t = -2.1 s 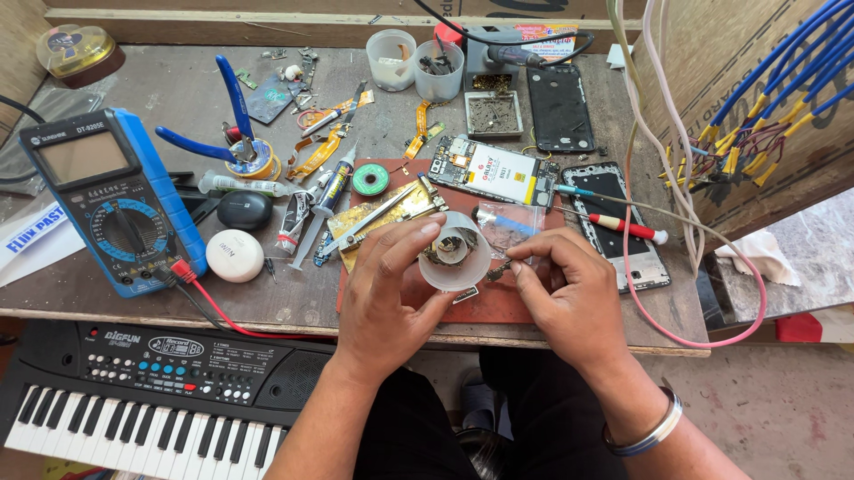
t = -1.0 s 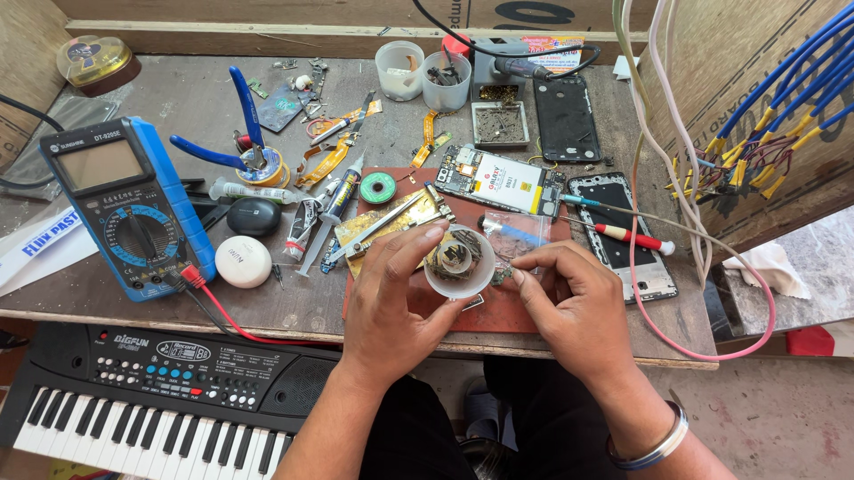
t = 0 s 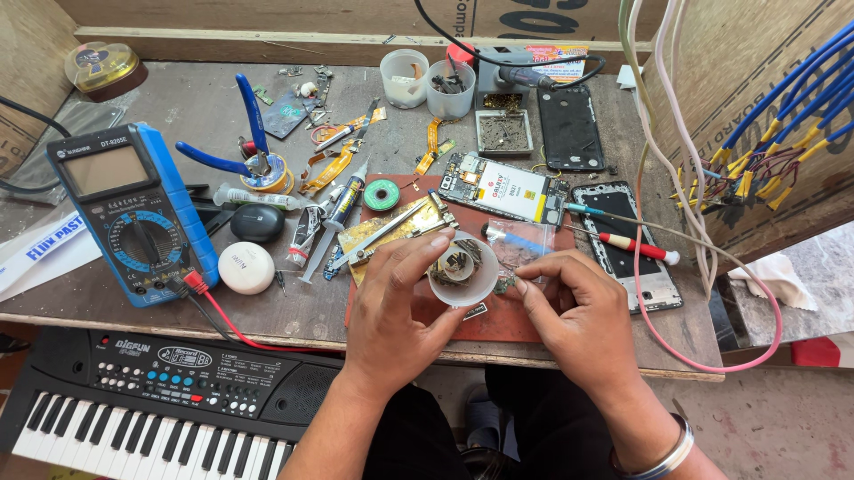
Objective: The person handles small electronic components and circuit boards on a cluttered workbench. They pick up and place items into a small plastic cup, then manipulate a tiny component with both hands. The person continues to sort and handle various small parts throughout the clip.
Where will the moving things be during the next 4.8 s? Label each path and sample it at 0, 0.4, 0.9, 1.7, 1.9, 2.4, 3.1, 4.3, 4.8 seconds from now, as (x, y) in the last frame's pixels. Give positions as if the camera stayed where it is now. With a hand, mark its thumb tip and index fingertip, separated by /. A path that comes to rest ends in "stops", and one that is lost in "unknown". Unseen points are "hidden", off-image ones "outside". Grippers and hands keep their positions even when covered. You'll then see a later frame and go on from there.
translucent plastic cup with dark metal parts: (463, 271) (460, 272) (458, 278) (455, 281) (454, 281) (454, 279) (452, 280) (443, 272) (434, 269)
small dark green circuit board: (506, 284) (503, 286) (502, 291) (498, 298) (498, 297) (499, 300) stops
left hand: (473, 303)/(443, 238) (471, 304)/(442, 241) (466, 312)/(437, 250) (457, 314)/(433, 260) (458, 316)/(433, 261) (461, 313)/(430, 255) (458, 311)/(429, 262) (442, 303)/(436, 273) (451, 300)/(398, 229)
right hand: (524, 286)/(525, 275) (523, 288)/(523, 278) (522, 295)/(521, 284) (518, 303)/(516, 290) (517, 303)/(516, 291) (519, 306)/(516, 294) stops

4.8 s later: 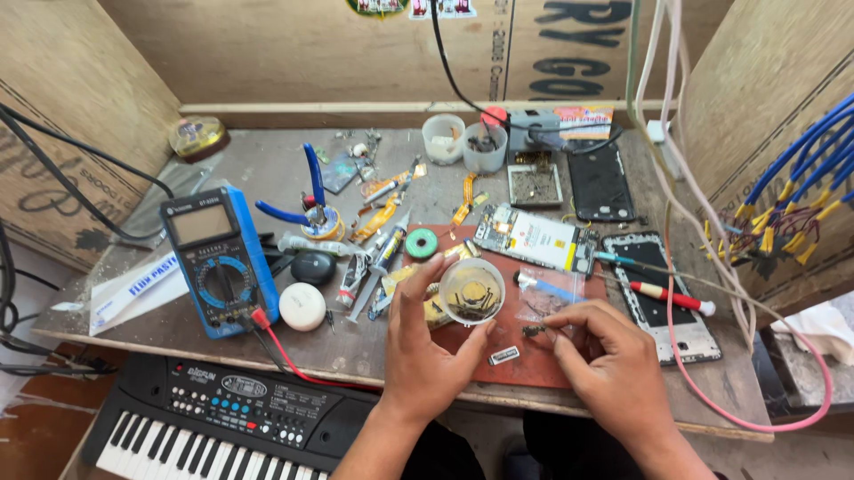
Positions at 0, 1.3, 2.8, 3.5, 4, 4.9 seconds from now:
translucent plastic cup with dark metal parts: (471, 291) (398, 145) stops
translucent plastic cup with pale and orange parts: (444, 139) (460, 131) (516, 337) stops
small white keypad circuit board: hidden hidden (511, 335) (513, 348) (530, 348) (528, 337)
left hand: (486, 319)/(441, 252) (483, 142)/(461, 71) (518, 365)/(497, 326) (520, 364)/(497, 324) (523, 362)/(500, 324) (527, 361)/(500, 322)
right hand: (553, 336)/(552, 324) (556, 343)/(555, 331) (542, 348)/(540, 323) (540, 358)/(537, 344) (556, 361)/(553, 343) (555, 348)/(558, 333)

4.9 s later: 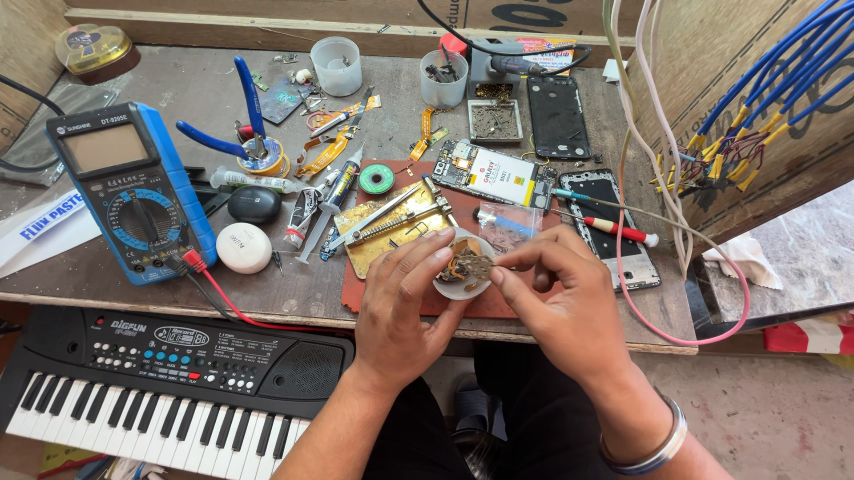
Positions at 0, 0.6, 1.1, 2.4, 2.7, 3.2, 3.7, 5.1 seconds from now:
orange flex cable with metal connector: hidden hidden hidden (488, 261) (506, 260) (509, 266) (511, 267) (528, 241)
small white keypad circuit board: (472, 269) (457, 277) (457, 279) (462, 278) stops
right hand: (498, 278)/(502, 264) (479, 274)/(489, 250) (476, 264)/(469, 236) (515, 281)/(525, 262) (528, 305)/(522, 280) (519, 310)/(522, 276) (519, 310)/(525, 273) (574, 259)/(558, 229)

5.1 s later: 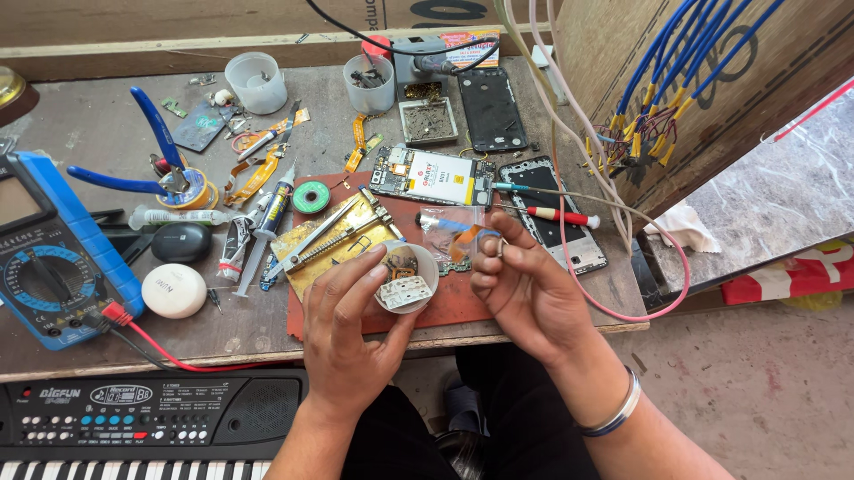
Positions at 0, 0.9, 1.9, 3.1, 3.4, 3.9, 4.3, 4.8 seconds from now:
orange flex cable with metal connector: (466, 239) (447, 251) (440, 297) (460, 260) (459, 227) (487, 255) (498, 282) hidden
left hand: (419, 302)/(380, 269) (418, 304)/(399, 271) (416, 307)/(409, 266) (420, 305)/(376, 278) stops
right hand: (513, 252)/(495, 223) (482, 260)/(472, 236) (459, 327)/(443, 302) (521, 267)/(502, 250) (507, 277)/(501, 217) (504, 284)/(503, 233) (523, 280)/(514, 294) (424, 313)/(412, 288)

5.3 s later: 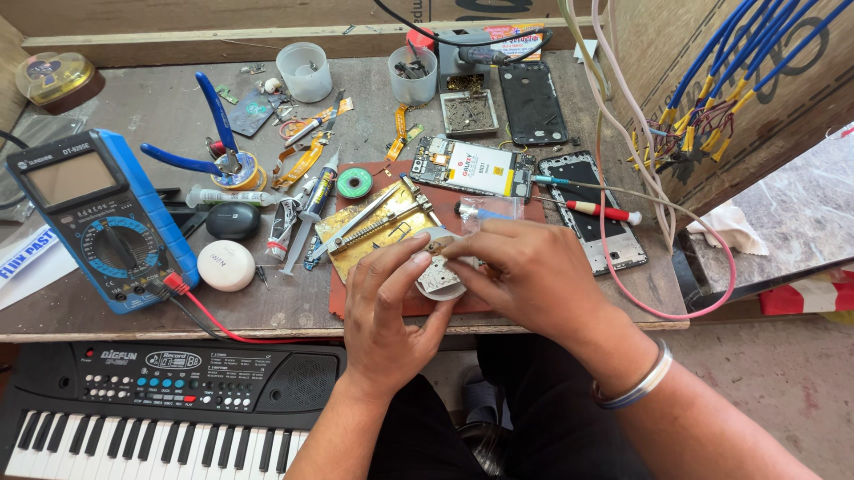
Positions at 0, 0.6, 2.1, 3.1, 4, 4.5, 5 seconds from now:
right hand: (453, 273)/(451, 254) (448, 262)/(454, 251) (454, 261)/(451, 250) (451, 277)/(469, 271) (462, 280)/(461, 274) (438, 271)/(452, 275) (446, 279)/(453, 280)

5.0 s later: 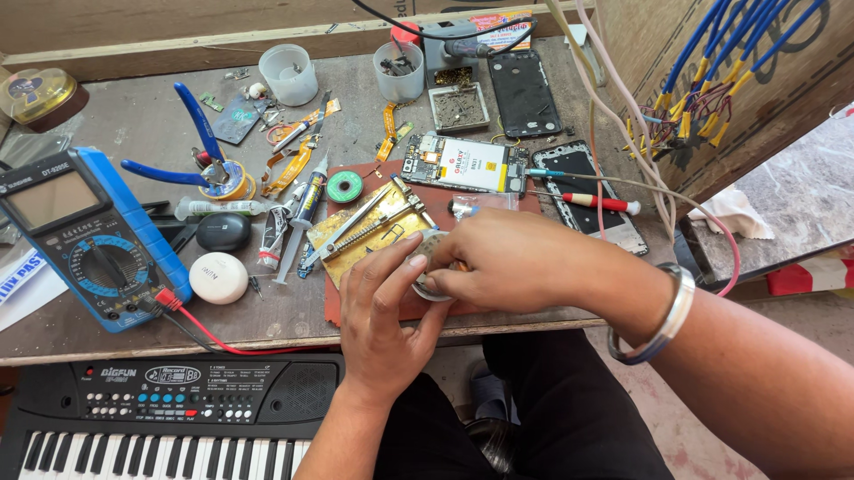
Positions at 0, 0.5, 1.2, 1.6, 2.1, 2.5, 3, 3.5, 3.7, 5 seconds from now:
translucent plastic cup with pale and orange parts: (432, 268) (435, 267) (442, 265) (441, 264) (441, 248) (443, 229) (400, 168) (369, 113) (368, 125) (357, 122)
orange flex cable with metal connector: hidden hidden hidden hidden (507, 254) (506, 236) (494, 192) (493, 194) (491, 197) (477, 209)
small white keypad circuit board: hidden hidden hidden hidden (433, 245) (437, 230) (409, 169) (374, 121) (374, 131) (360, 127)
tiny dark metal component: hidden hidden hidden hidden (458, 242) (457, 223) (450, 167) hidden hidden (425, 197)
left hand: (449, 290)/(420, 258) (451, 288)/(418, 256) (453, 290)/(418, 256) (452, 289)/(417, 252) (460, 279)/(405, 219) (458, 264)/(412, 189) (414, 203)/(365, 102) (387, 128)/(338, 21) (389, 134)/(325, 33) (415, 220)/(412, 191)
right hand: (438, 284)/(447, 283) (439, 291)/(438, 269) (453, 278)/(437, 251) (453, 275)/(442, 253) (459, 259)/(466, 222) (462, 239)/(473, 195) (454, 178)/(468, 147) (453, 181)/(470, 148) (447, 184)/(464, 149) (436, 212)/(438, 193)

